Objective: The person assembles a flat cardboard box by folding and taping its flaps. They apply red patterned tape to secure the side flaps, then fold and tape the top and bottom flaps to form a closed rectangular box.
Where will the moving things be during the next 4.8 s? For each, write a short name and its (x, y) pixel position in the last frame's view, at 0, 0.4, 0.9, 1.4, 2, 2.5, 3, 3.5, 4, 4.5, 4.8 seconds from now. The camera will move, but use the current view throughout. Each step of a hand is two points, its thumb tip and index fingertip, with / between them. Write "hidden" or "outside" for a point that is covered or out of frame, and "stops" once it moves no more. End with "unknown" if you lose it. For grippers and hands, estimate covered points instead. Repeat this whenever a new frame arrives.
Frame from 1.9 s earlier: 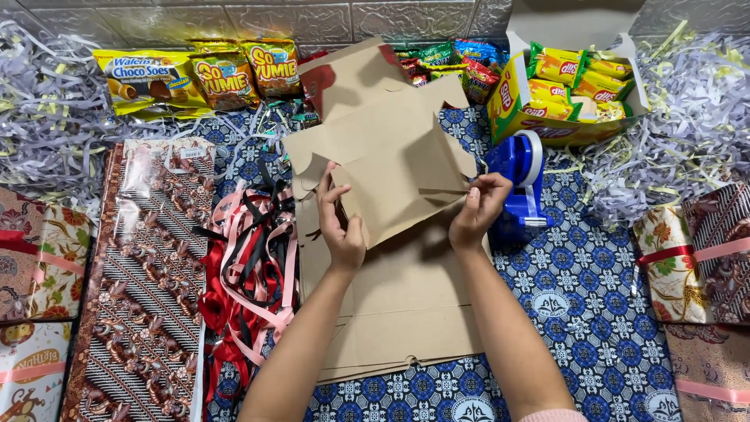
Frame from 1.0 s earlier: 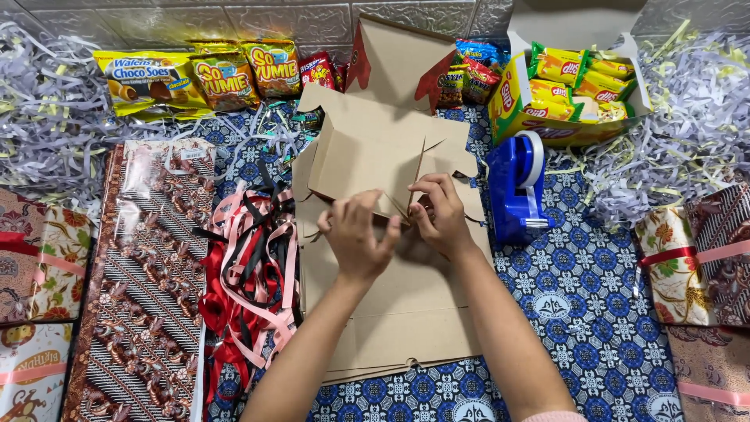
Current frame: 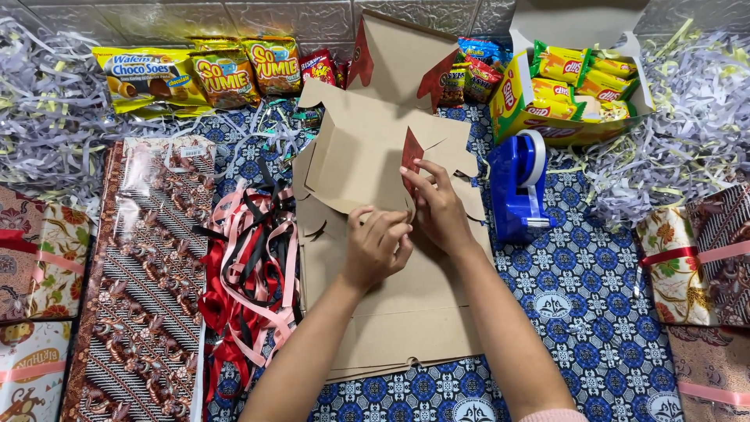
small patterned cardboard box: (377, 147) (377, 144) (375, 142) (373, 140) (375, 138) (377, 137) (377, 142) (383, 136) (387, 132) stops
left hand: (402, 233)/(410, 229) (401, 228)/(415, 225) (394, 226)/(405, 218) (395, 208)/(391, 194) (383, 207)/(389, 194) (390, 211)/(404, 198) (383, 206)/(388, 198) (391, 209)/(393, 204) (376, 204)/(375, 195) stops
right hand: (421, 191)/(403, 170) (415, 191)/(414, 155) (442, 178)/(451, 182) (426, 190)/(400, 182) (429, 191)/(423, 157) (451, 181)/(457, 150) (438, 186)/(439, 154) (429, 193)/(423, 186) (404, 202)/(398, 186) (412, 196)/(403, 196) (418, 195)/(404, 197)

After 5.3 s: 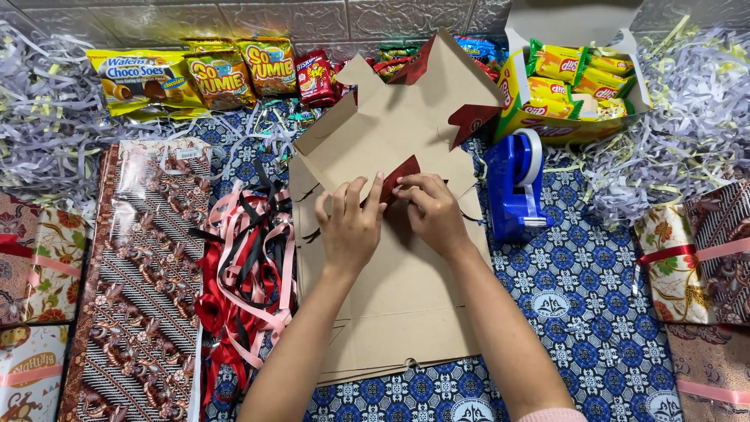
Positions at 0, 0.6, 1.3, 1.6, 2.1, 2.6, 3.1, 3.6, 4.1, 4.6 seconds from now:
small patterned cardboard box: (387, 131) (384, 131) (384, 134) (385, 135) (379, 138) (355, 152) (372, 155) (364, 157) (371, 140) (405, 151)
left hand: (383, 203)/(382, 177) (377, 201)/(375, 197) (371, 202)/(371, 202) (372, 203)/(370, 204) (367, 204)/(368, 206) (367, 208)/(364, 220) (379, 209)/(376, 213) (385, 211)/(367, 227) (394, 230)/(395, 198) (330, 199)/(307, 172)
right hand: (414, 198)/(399, 198) (414, 198)/(396, 191) (445, 188)/(449, 163) (449, 196)/(450, 166) (449, 184)/(443, 163) (407, 188)/(415, 184) (431, 177)/(442, 180) (414, 191)/(420, 192) (391, 218)/(408, 182) (458, 198)/(452, 161)

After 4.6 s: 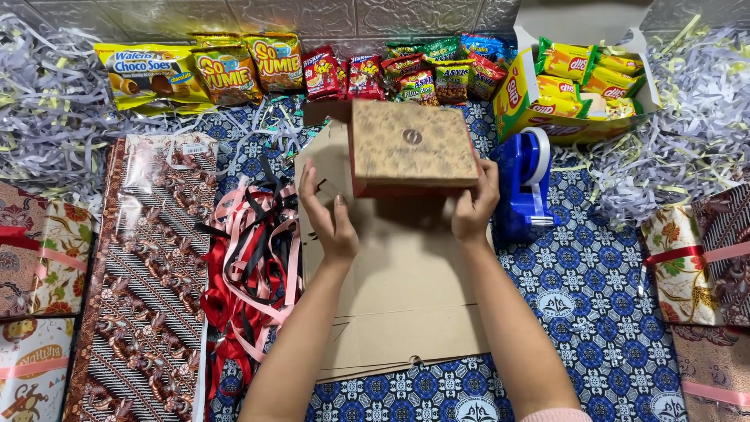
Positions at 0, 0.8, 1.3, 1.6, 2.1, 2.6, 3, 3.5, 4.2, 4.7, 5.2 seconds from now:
small patterned cardboard box: (412, 149) (423, 179) (420, 160) (421, 162) (425, 157) (414, 163) (413, 164) (413, 163) (421, 159) (434, 160) (420, 159)
left hand: (337, 196)/(314, 169) (358, 202)/(361, 178) (386, 205)/(398, 197) (381, 203)/(370, 196) (392, 206)/(388, 192) (384, 208)/(374, 208) (381, 208)/(371, 207) (376, 204)/(366, 210) (387, 202)/(381, 214) (390, 211)/(392, 192) (382, 203)/(363, 176)
right hand: (464, 197)/(459, 159) (487, 173)/(478, 185) (447, 172)/(443, 160) (423, 217)/(436, 215) (409, 207)/(412, 197) (405, 213)/(405, 208) (407, 214)/(407, 208) (409, 213)/(410, 212) (416, 215)/(415, 202) (405, 205)/(415, 208) (416, 212)/(394, 207)

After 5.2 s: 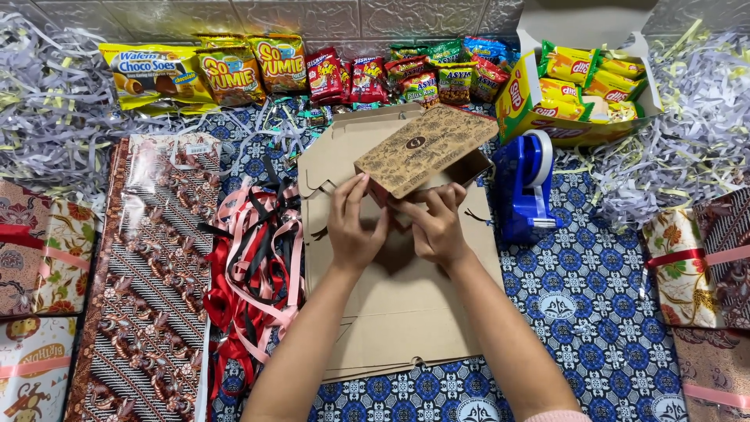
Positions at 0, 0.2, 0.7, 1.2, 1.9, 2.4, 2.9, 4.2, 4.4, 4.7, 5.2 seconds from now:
small patterned cardboard box: (424, 161) (412, 172) (412, 184) (412, 179) (405, 165) (401, 164) (400, 162) (401, 163) (400, 162) (406, 178) (405, 180)
left hand: (386, 204)/(367, 177) (358, 193)/(352, 175) (341, 189)/(339, 170) (333, 196)/(338, 174) (392, 208)/(397, 190) (386, 208)/(389, 193) (390, 205)/(387, 185) (399, 208)/(392, 184) (393, 203)/(390, 186) (371, 199)/(366, 176) (367, 205)/(353, 171)
right hand: (419, 213)/(397, 208) (438, 198)/(433, 190) (451, 191)/(438, 173) (452, 180)/(493, 152) (485, 180)/(478, 166) (430, 179)/(427, 181) (420, 193)/(424, 170) (411, 204)/(420, 182) (411, 203)/(419, 184) (456, 179)/(450, 167) (459, 185)/(447, 164)

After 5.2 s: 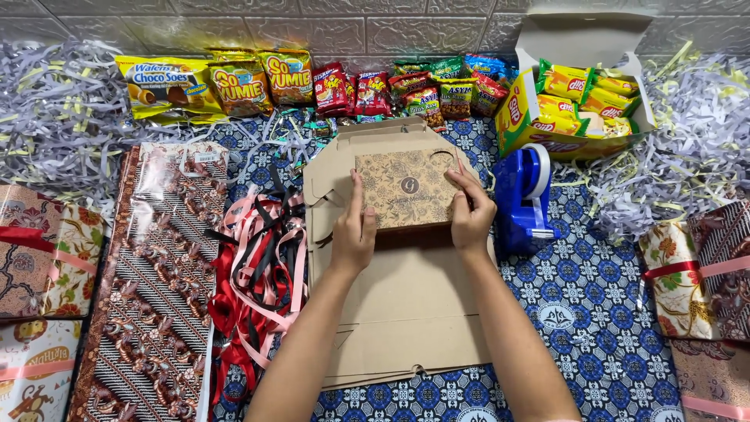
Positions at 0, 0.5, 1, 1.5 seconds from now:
small patterned cardboard box: (408, 190) (408, 189) (412, 186) (417, 174)
left hand: (371, 214)/(357, 181) (352, 206)/(355, 173) (370, 207)/(352, 165) (371, 204)/(361, 169)
right hand: (460, 195)/(448, 175) (418, 229)/(421, 198) (447, 118)/(447, 113) (463, 101)/(446, 92)

